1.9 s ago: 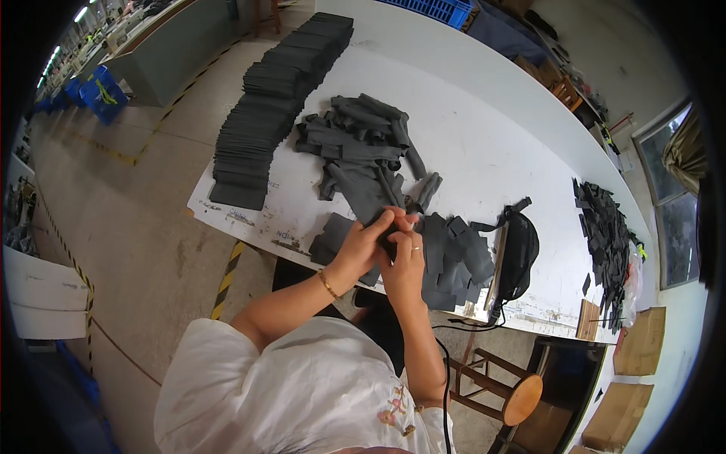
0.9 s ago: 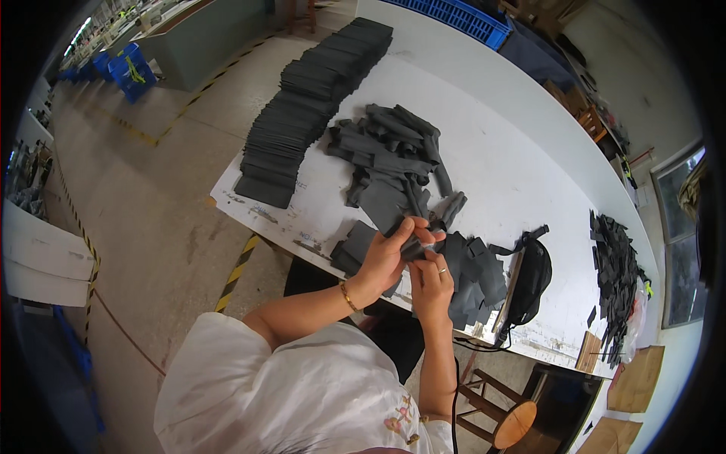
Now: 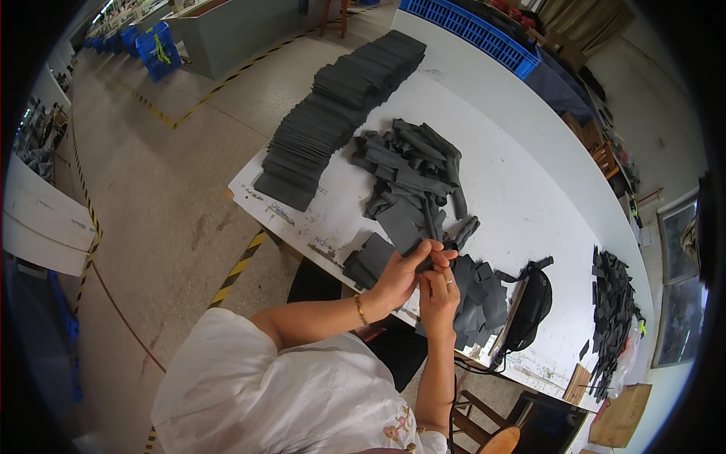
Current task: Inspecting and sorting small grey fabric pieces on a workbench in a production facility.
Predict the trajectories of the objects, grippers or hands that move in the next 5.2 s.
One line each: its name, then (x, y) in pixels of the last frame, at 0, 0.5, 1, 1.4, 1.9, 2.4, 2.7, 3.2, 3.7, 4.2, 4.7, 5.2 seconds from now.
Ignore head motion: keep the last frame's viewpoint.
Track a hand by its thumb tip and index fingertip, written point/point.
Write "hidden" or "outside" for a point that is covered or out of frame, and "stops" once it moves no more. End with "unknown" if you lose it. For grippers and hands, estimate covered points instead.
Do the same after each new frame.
grey fabric sleeve: (410, 237) (389, 216) (392, 217) (415, 236) (401, 255) (379, 274) (382, 272) (384, 286) stops
grey fabric sleeve: hidden hidden hidden hidden hidden (433, 223) (433, 223) (431, 220) (430, 221) (420, 229) stops
left hand: (426, 241)/(438, 249) (403, 208)/(424, 213) (401, 210)/(422, 217) (403, 226)/(414, 232) (381, 231)/(383, 238) (359, 255)/(355, 242) (363, 249)/(361, 235) (421, 209)/(411, 217) (422, 217)/(421, 217) (415, 226)/(412, 227) (412, 228)/(417, 232) (420, 230)/(422, 232)
right hand: (422, 275)/(427, 274) (445, 277)/(446, 275) (440, 267)/(439, 266) (433, 271)/(436, 263) (424, 277)/(422, 275) (403, 290)/(408, 290) (414, 283)/(417, 284) (458, 280)/(467, 282) (465, 282)/(471, 282) (437, 291)/(451, 297) (429, 292)/(446, 281) (436, 292)/(447, 284)

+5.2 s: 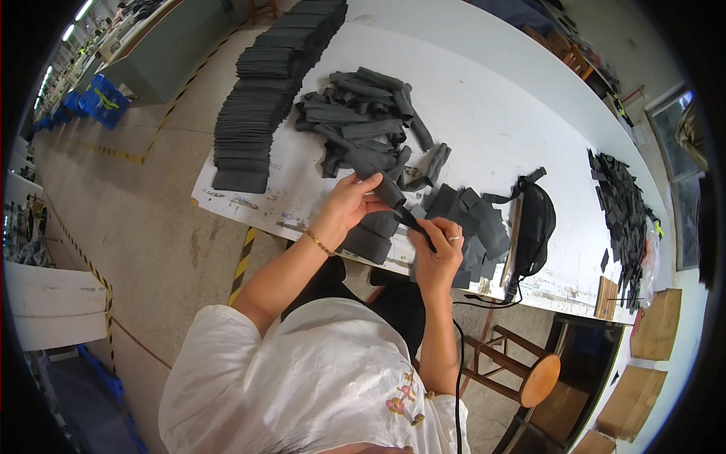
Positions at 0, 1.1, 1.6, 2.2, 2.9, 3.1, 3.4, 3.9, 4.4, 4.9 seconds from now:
grey fabric sleeve: (375, 178) (355, 168) (346, 165) (342, 175) (350, 181) (355, 181) (358, 184) (357, 184) (345, 176) (350, 177)
flat black insert strip: (416, 227) (397, 219) (390, 214) (377, 211) (376, 208) (381, 211) hidden hidden hidden hidden
left hand: (379, 174)/(384, 175) (393, 185)/(405, 189) (370, 169)/(389, 176) (362, 174)/(379, 177) (362, 174)/(381, 177) (364, 175)/(382, 178) (371, 181)/(387, 186) (372, 183)/(389, 185) (350, 166)/(373, 162) (360, 168)/(381, 171)
right hand: (414, 233)/(422, 222) (395, 228)/(402, 214) (392, 231)/(399, 224) (385, 228)/(390, 221) (384, 227)/(389, 215) (389, 231)/(392, 222) (389, 227)/(392, 220) (390, 223)/(392, 217) (391, 208)/(395, 212) (392, 203)/(389, 205)

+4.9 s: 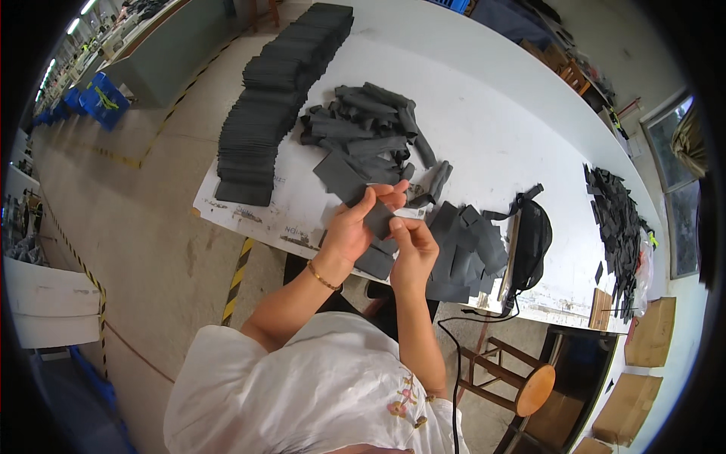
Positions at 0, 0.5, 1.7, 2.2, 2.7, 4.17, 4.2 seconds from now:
grey fabric sleeve: (355, 194) (367, 190) (360, 218) (359, 243) (371, 261) stops
grey fabric sleeve: hidden (397, 187) (397, 187) (397, 187) (398, 181) (382, 193) (383, 193)
left hand: (366, 187)/(387, 190) (355, 183)/(374, 177) (336, 200)/(341, 206) (345, 212)/(336, 209) (396, 191)/(385, 187) (382, 188)/(388, 190) (383, 188)/(389, 191)
right hand: (397, 221)/(394, 223) (393, 224)/(398, 213) (396, 231)/(394, 234) (398, 236)/(406, 239) (442, 218)/(454, 226) (411, 261)/(429, 249) (410, 260)/(429, 248)

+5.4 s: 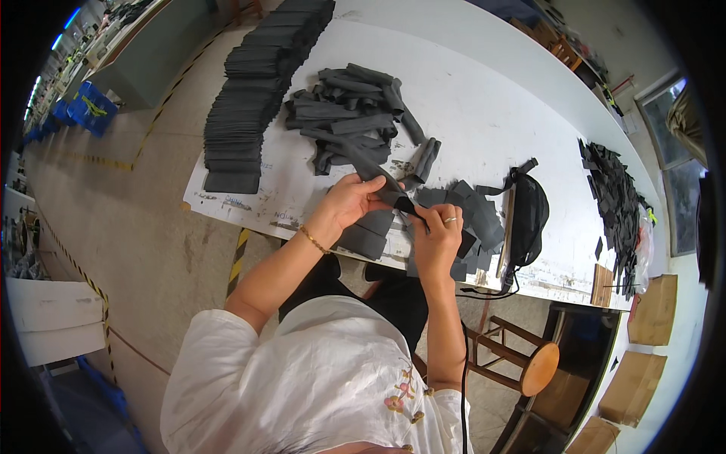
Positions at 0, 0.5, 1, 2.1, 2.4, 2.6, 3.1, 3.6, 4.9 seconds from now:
grey fabric sleeve: (370, 169) (366, 166) (370, 166) (353, 182) (350, 181) (348, 178) (349, 181) (346, 176) (342, 185)
flat black insert strip: (424, 220) (420, 215) (420, 214) (393, 215) (385, 213) (385, 214) (386, 216) (394, 206) hidden
left hand: (382, 176)/(393, 179) (382, 172)/(390, 173) (384, 168)/(387, 171) (388, 183)/(400, 188) (379, 177)/(390, 183) (381, 180)/(391, 188) (381, 183)/(389, 192) (358, 159)/(377, 159) (367, 175)/(384, 176)
right hand: (416, 218)/(421, 207) (411, 212)/(415, 201) (410, 213)/(416, 202) (396, 223)/(401, 213) (388, 222)/(392, 213) (388, 221)/(390, 212) (383, 227)/(391, 213) (397, 222)/(404, 221) (392, 218)/(396, 216)

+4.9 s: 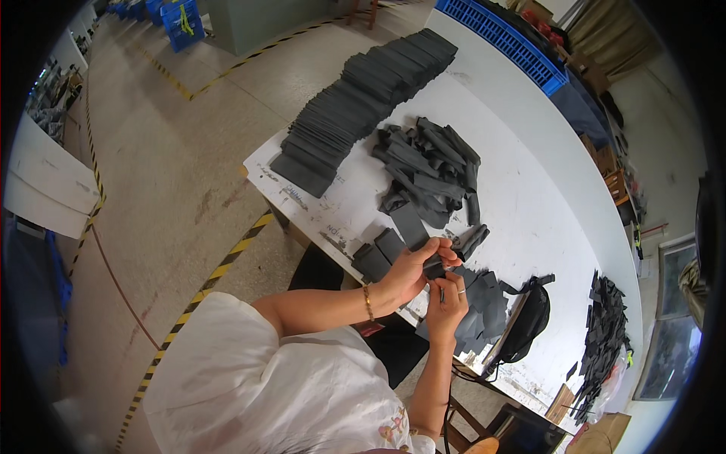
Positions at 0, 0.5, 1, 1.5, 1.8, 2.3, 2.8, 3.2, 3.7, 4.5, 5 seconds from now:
grey fabric sleeve: (417, 238) (416, 239) (430, 235) (420, 252) (422, 266) (408, 260) (392, 244) stops
grey fabric sleeve: hidden hidden hidden (442, 255) (442, 255) (442, 255) (445, 255) (445, 233) (443, 230) (445, 241) (437, 224)
flat black insert strip: hidden hidden hidden hidden hidden hidden hidden hidden (454, 286) (464, 303) (440, 280)
left hand: (435, 238)/(447, 244) (435, 239)/(447, 245) (432, 223)/(452, 228) (405, 211)/(413, 212) (364, 171)/(370, 174) (384, 182)/(382, 185) (450, 244)/(443, 238) (444, 231)/(438, 228) (437, 225)/(439, 230) (443, 247)/(448, 245) (456, 252)/(463, 255)
right hand: (433, 281)/(439, 281) (432, 281)/(438, 280) (448, 273)/(447, 276) (432, 279)/(435, 280) (439, 285)/(434, 288) (428, 276)/(425, 280) (472, 299)/(473, 306) (468, 291)/(472, 295) (447, 289)/(460, 293) (454, 292)/(465, 283) (431, 290)/(454, 279)

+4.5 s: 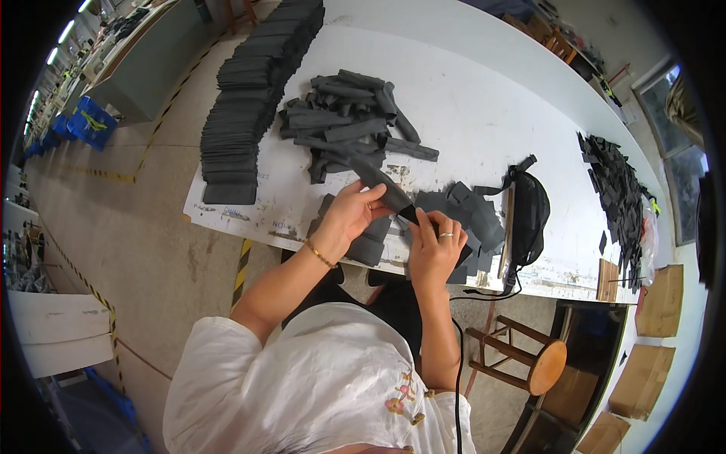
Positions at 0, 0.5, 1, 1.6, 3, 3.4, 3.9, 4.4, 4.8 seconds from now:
grey fabric sleeve: (375, 179) (350, 169) (341, 180) (350, 181) (357, 189) (357, 188) (357, 189) (343, 185) (352, 208)
flat black insert strip: (431, 230) (393, 220) (379, 211) (387, 215) hidden hidden hidden hidden hidden
left hand: (383, 185)/(389, 180) (389, 184)/(401, 183) (373, 178)/(389, 184) (377, 185)/(394, 189) (366, 181)/(384, 182) (365, 179)/(384, 180) (365, 181)/(384, 183) (344, 169)/(370, 164) (320, 173)/(330, 170)
right hand: (415, 224)/(420, 210) (391, 233)/(405, 211) (385, 224)/(389, 216) (385, 232)/(390, 222) (388, 228)/(391, 227) (389, 229)/(392, 228) (388, 229)/(391, 227) (401, 205)/(396, 207) (385, 221)/(390, 224)

